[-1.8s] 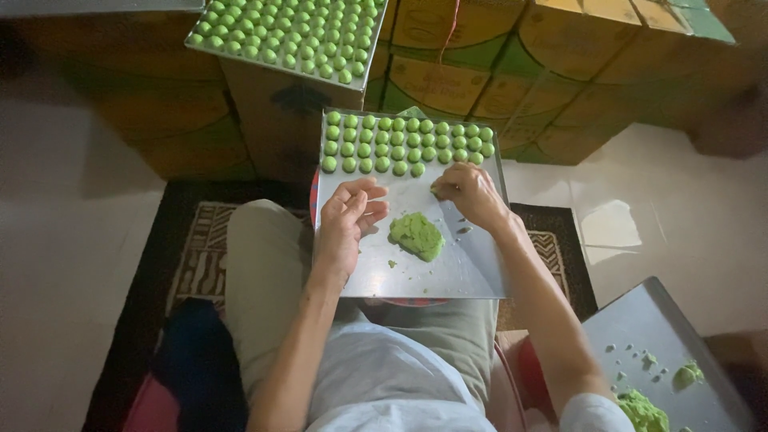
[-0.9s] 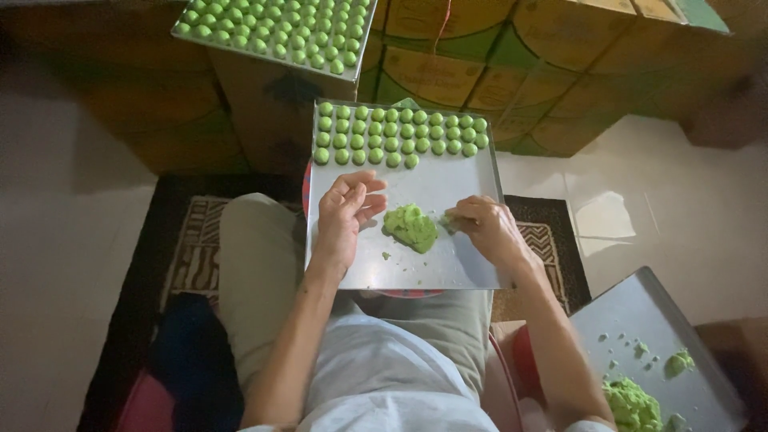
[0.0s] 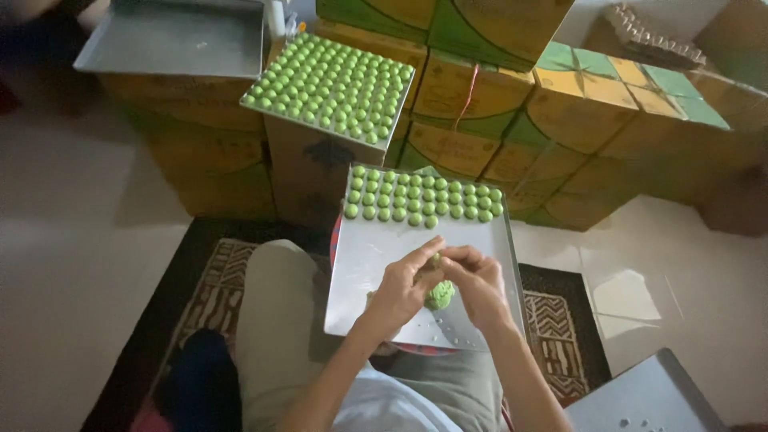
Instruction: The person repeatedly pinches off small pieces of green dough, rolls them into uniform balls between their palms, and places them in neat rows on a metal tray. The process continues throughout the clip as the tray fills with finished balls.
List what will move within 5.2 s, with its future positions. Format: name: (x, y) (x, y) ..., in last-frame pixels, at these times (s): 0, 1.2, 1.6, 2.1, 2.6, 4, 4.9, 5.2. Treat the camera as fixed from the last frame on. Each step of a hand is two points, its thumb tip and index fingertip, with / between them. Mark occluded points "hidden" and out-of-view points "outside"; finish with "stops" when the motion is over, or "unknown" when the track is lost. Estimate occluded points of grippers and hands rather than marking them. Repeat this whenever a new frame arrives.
small green dough ball: (436, 259) (423, 269) (416, 258) (432, 269) (441, 272) (438, 273) stops
left hand: (442, 269)/(443, 236) (431, 268)/(436, 263) (420, 267)/(424, 248) (435, 271)/(446, 262) (441, 271)/(458, 267) (438, 269)/(444, 280) (434, 270)/(444, 272) (435, 273)/(442, 272)
right hand: (436, 259)/(439, 251) (437, 275)/(431, 268) (438, 288)/(432, 282) (436, 279)/(433, 262) (442, 278)/(440, 261) (437, 282)/(434, 271) (438, 276)/(434, 272) (432, 277)/(431, 271)

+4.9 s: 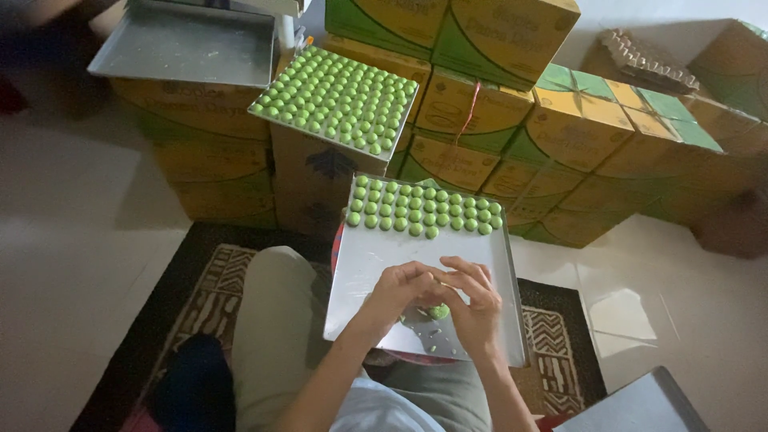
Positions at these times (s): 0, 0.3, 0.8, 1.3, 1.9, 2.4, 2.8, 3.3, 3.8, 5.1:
small green dough ball: (436, 277) (432, 277) (422, 271) (428, 276) (409, 270) hidden hidden hidden hidden (434, 278)
left hand: (434, 275)/(444, 278) (434, 279)/(441, 279) (420, 263)/(425, 259) (423, 266)/(431, 275) (372, 240)/(418, 233) (369, 243)/(422, 236) (373, 244)/(424, 235) (378, 247)/(436, 244) (367, 243)/(414, 230) (425, 262)/(448, 275)
right hand: (437, 283)/(433, 278) (431, 283)/(431, 277) (439, 287)/(443, 276) (424, 283)/(426, 268) (403, 306)/(403, 275) (417, 336)/(378, 294) (407, 346)/(378, 298) (400, 316)/(393, 280) (410, 312)/(393, 294) (419, 289)/(430, 266)

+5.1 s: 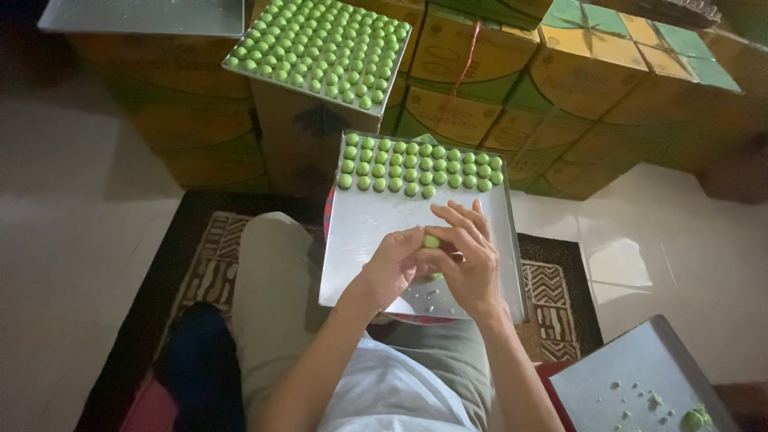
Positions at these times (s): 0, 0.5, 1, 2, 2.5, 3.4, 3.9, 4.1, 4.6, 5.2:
small green dough ball: (431, 241) (429, 241) hidden hidden (425, 235) (453, 198) (453, 196) (452, 196) (448, 190) (448, 190)
left hand: (421, 225)/(445, 237) (424, 219)/(436, 249) (375, 212)/(418, 205) (358, 205)/(406, 193) (417, 220)/(442, 229) (362, 205)/(381, 194) (364, 207)/(381, 196) (364, 207)/(380, 197) (379, 207)/(392, 198) (410, 229)/(420, 218)
right hand: (415, 253)/(426, 229) (414, 253)/(426, 224) (396, 281)/(386, 246) (401, 280)/(383, 259) (411, 249)/(423, 220) (450, 204)/(456, 182) (466, 198)/(455, 182) (465, 198)/(455, 186) (441, 245)/(437, 226) (420, 264)/(418, 230)

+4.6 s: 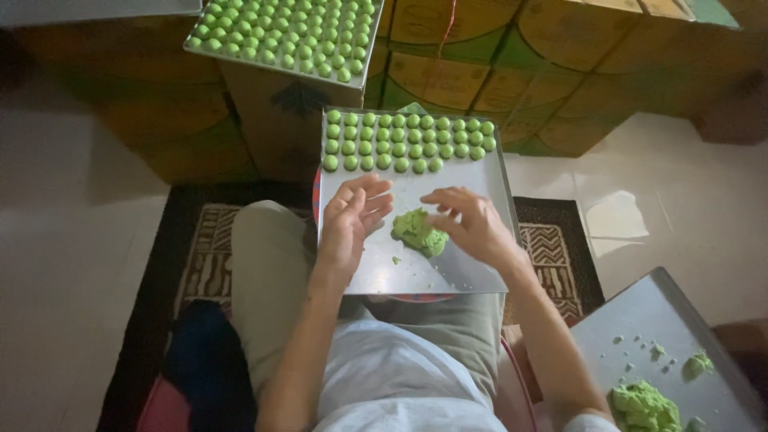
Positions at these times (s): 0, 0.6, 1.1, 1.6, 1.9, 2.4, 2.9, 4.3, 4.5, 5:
small green dough ball: hidden hidden (412, 221) (408, 225) (422, 206) (418, 211) (416, 205) (407, 209) (409, 209) (418, 210)
left hand: (361, 187)/(375, 177) (395, 208)/(405, 195) (406, 220)/(414, 210) (407, 223)/(412, 214) (401, 227)/(412, 208) (421, 217)/(429, 200) (417, 210)/(417, 196) (406, 211)/(409, 197) (405, 211)/(411, 200) (417, 213)/(427, 199)
right hand: (429, 221)/(424, 201) (410, 242)/(405, 207) (415, 227)/(412, 219) (419, 227)/(410, 225) (426, 211)/(420, 204) (423, 219)/(428, 209) (418, 218)/(420, 201) (430, 219)/(429, 208) (424, 221)/(421, 214) (418, 218)/(419, 206)

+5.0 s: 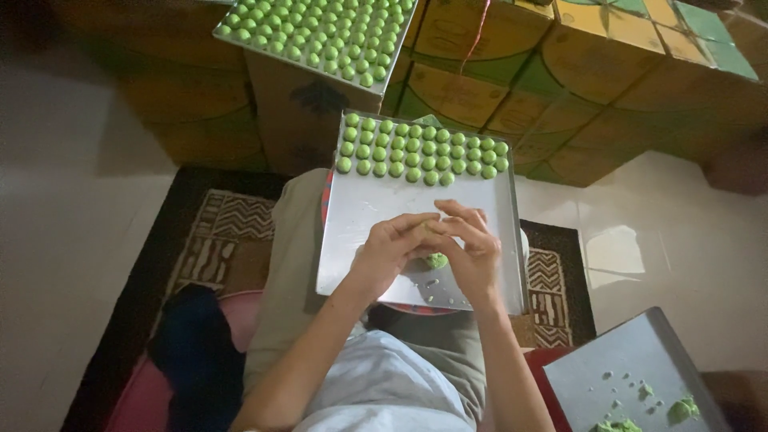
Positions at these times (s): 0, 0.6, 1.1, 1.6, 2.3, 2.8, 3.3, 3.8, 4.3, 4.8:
small green dough ball: (428, 227) (431, 228) (427, 233) hidden hidden hidden hidden hidden (413, 239) hidden
left hand: (427, 229)/(439, 216) (423, 230)/(435, 219) (424, 223)/(444, 216) (431, 234)/(442, 229) (427, 225)/(445, 225) (397, 186)/(441, 177) (387, 189)/(441, 179) (411, 199)/(461, 189) (377, 183)/(432, 171) (389, 191)/(449, 181)
right hand: (428, 234)/(431, 223) (426, 236)/(432, 216) (429, 239)/(434, 221) (427, 236)/(431, 232) (435, 237)/(430, 230) (425, 253)/(414, 222) (419, 292)/(391, 238) (416, 260)/(409, 224) (427, 283)/(411, 234) (417, 283)/(403, 231)

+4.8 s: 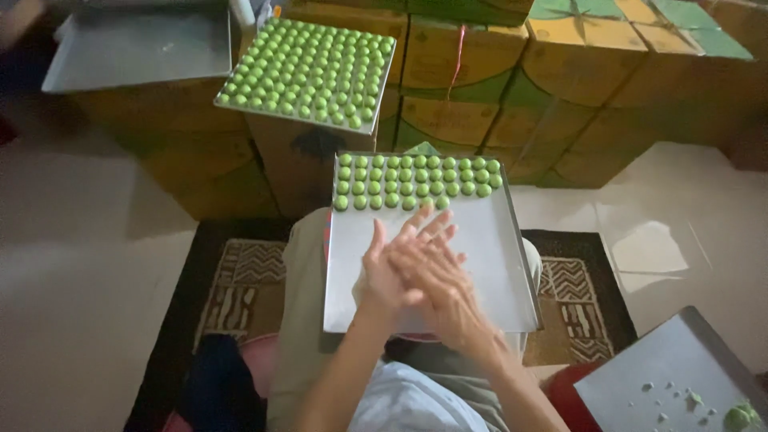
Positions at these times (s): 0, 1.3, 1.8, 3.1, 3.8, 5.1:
small green dough ball: hidden (435, 254) (425, 279) hidden hidden (395, 270)
left hand: (374, 218)/(430, 201) (432, 240)/(441, 268) (338, 212)/(364, 199) (367, 224)/(416, 204) (367, 226)/(420, 206) (361, 220)/(409, 204)
right hand: (404, 301)/(389, 254) (417, 268)/(431, 236) (416, 284)/(415, 263) (386, 332)/(367, 272) (394, 328)/(375, 271) (411, 293)/(393, 266)

